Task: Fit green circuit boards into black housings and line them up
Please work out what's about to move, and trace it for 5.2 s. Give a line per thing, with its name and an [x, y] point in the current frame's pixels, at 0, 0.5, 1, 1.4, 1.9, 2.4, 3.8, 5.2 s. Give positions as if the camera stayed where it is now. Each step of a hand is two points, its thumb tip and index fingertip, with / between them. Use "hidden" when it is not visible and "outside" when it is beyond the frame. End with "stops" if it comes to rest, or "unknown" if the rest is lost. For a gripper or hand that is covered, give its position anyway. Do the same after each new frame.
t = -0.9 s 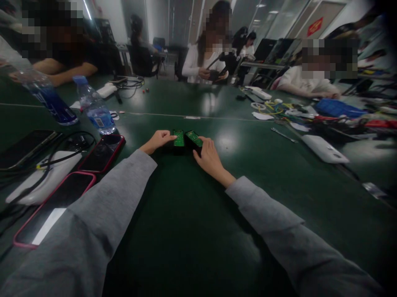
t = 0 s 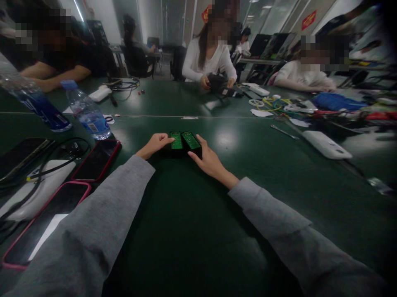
green circuit board with small screen: [191, 140] [187, 140] [186, 140] [186, 140] [186, 140] [186, 139] [190, 141] [233, 141]
black plastic housing: [192, 149] [189, 150] [188, 150] [188, 150] [188, 150] [187, 150] [191, 151] [231, 146]
right hand: [188, 153]/[197, 135] [187, 157]/[191, 139] [187, 156]/[189, 139] [187, 155]/[189, 139] [186, 155]/[189, 140] [186, 156]/[186, 141] [187, 155]/[191, 146] [231, 149]/[239, 142]

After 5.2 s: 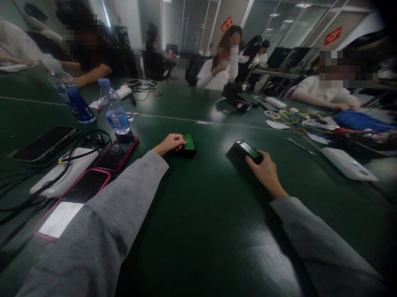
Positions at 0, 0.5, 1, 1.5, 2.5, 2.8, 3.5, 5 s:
green circuit board with small screen: [249, 149] [251, 147] [249, 148] [237, 153] hidden hidden hidden hidden
black plastic housing: [189, 151] [188, 151] [188, 152] [188, 152] [188, 152] [189, 152] [195, 140] [185, 143]
black plastic housing: [246, 154] [249, 153] [248, 154] [240, 152] [233, 147] [239, 149] stops
left hand: [185, 143]/[180, 144] [185, 142]/[180, 144] [184, 143]/[179, 144] [185, 142]/[179, 144] [185, 142]/[180, 144] [186, 143]/[181, 145] [185, 129]/[182, 127] [189, 136]/[188, 133]
right hand: [246, 157]/[255, 151] [248, 157]/[259, 147] [244, 155]/[255, 147] [237, 160]/[244, 148] [225, 157]/[230, 142] [213, 156]/[215, 143] [201, 137]/[200, 137] [189, 141]/[190, 141]

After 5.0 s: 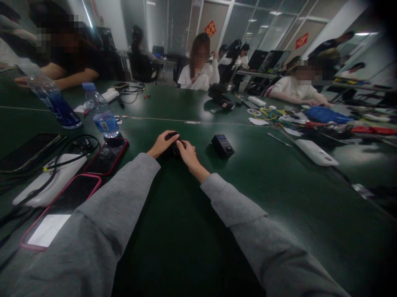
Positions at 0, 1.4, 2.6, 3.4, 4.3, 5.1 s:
black plastic housing: [223, 146] [214, 146] [194, 147] [201, 147] [197, 149] [195, 149]
right hand: [178, 141]/[179, 141] [209, 154]/[220, 141] [193, 157]/[198, 141] [199, 156]/[205, 142] [193, 158]/[198, 148] [193, 158]/[197, 150]

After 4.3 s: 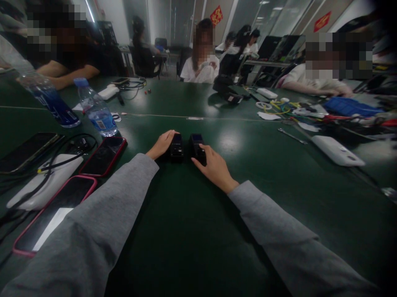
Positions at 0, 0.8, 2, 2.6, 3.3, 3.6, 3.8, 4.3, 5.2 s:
right hand: [194, 158]/[200, 147] [193, 158]/[198, 149] [191, 159]/[197, 141] [176, 177]/[170, 157] [191, 156]/[197, 141] stops

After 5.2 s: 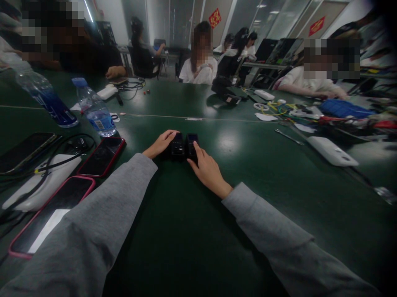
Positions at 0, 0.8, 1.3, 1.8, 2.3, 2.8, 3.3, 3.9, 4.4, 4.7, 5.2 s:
black plastic housing: [178, 146] [178, 146] [177, 146] [177, 146] [177, 147] [177, 144] [205, 140] [196, 146] [193, 146] stops
black plastic housing: [192, 147] [212, 147] [239, 149] [222, 145] [223, 146] [223, 146] [223, 146] [223, 146] [223, 146] [220, 146] [219, 145]
right hand: [190, 159]/[194, 141] [209, 158]/[216, 142] [236, 155]/[245, 145] [222, 152]/[226, 140] [198, 159]/[201, 141] [172, 156]/[178, 141] [202, 150]/[209, 131] [200, 154]/[201, 139] [204, 153]/[204, 138] [216, 155]/[218, 142] [198, 161]/[197, 142]

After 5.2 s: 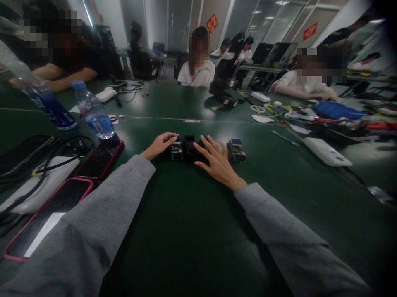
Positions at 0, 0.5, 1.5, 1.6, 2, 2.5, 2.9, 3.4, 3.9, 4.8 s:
green circuit board with small screen: [237, 150] [237, 150] [222, 145] stops
black plastic housing: [215, 147] [203, 143] [204, 144] [204, 144] [204, 144] [204, 144] [204, 144] [204, 144] [203, 145] [205, 147]
left hand: [176, 138]/[178, 136] [176, 138]/[178, 136] [176, 139]/[178, 136] [176, 139]/[178, 136] [179, 146]/[179, 135] [178, 145]/[177, 134] [177, 142]/[177, 133] [177, 145]/[177, 134] [177, 143]/[176, 134] [177, 140]/[177, 134]
right hand: [196, 162]/[195, 143] [193, 156]/[189, 144] [219, 152]/[223, 137] [211, 153]/[214, 137] [192, 159]/[189, 147] [189, 161]/[187, 148] [192, 161]/[188, 147] [193, 159]/[186, 147] [202, 154]/[204, 140] [219, 151]/[219, 138]

